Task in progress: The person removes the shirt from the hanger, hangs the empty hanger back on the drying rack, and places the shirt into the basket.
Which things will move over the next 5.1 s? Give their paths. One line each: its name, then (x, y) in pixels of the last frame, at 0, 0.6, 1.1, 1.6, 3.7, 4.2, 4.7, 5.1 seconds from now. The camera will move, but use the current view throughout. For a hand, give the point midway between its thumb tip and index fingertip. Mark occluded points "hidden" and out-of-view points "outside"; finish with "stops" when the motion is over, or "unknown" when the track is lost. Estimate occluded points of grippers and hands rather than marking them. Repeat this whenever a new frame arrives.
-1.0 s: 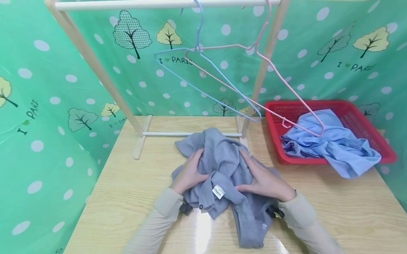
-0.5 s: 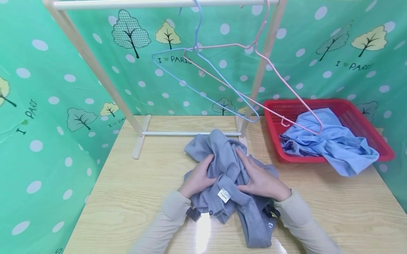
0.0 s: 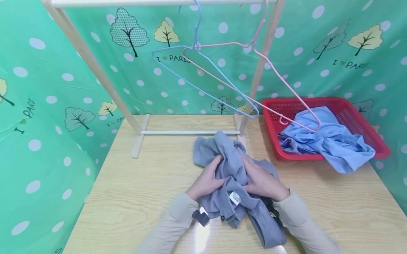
grey shirt: (238, 183) (242, 186) (252, 185) (273, 182) hidden (323, 133) (318, 136) (324, 133)
left hand: (225, 167) (229, 166) (239, 173) (250, 172) (195, 170) (198, 171) stops
right hand: (233, 170) (239, 169) (254, 172) (288, 171) unknown

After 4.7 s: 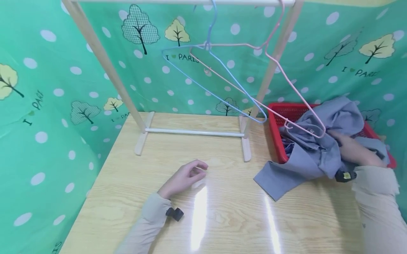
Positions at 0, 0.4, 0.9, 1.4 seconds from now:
grey shirt: (324, 143) (332, 139) (336, 141) (336, 137)
left hand: (204, 173) (205, 174) (200, 176) (194, 175)
right hand: (329, 137) (324, 146) (303, 166) (339, 131)

